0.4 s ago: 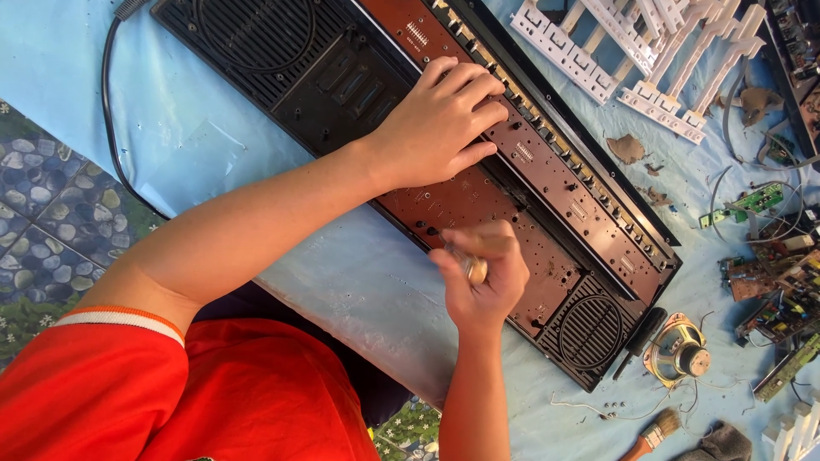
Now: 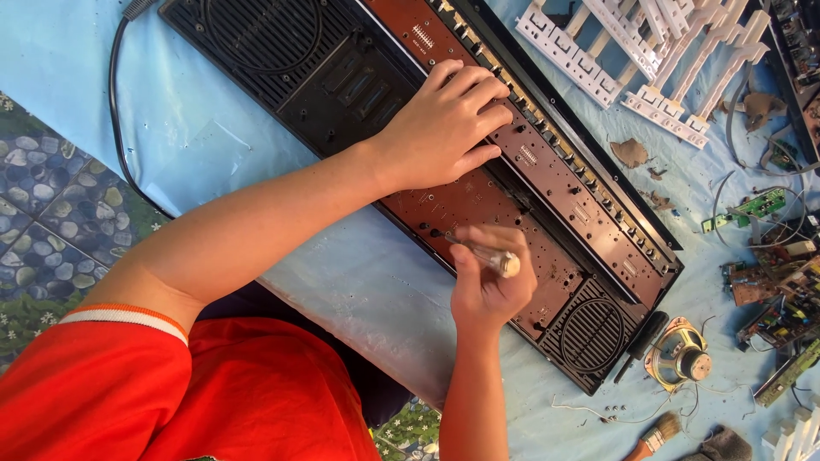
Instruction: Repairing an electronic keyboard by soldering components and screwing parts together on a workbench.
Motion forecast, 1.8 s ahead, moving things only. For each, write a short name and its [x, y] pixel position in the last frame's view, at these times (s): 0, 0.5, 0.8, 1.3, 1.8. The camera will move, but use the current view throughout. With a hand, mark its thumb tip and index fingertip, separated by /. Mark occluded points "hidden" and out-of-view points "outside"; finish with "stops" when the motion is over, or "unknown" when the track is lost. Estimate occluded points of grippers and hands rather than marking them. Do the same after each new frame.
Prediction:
clear-handled screwdriver with brass cap: [489, 256] [498, 246] [486, 250] [460, 263] [613, 311]
left hand: [497, 152]/[499, 119] [497, 152]/[499, 120] [497, 153]/[499, 121] [511, 148]/[525, 116] [524, 143]/[537, 103]
right hand: [461, 244]/[473, 235] [482, 247]/[468, 213] [467, 244]/[454, 218] [452, 248]/[447, 243] [598, 302]/[569, 277]

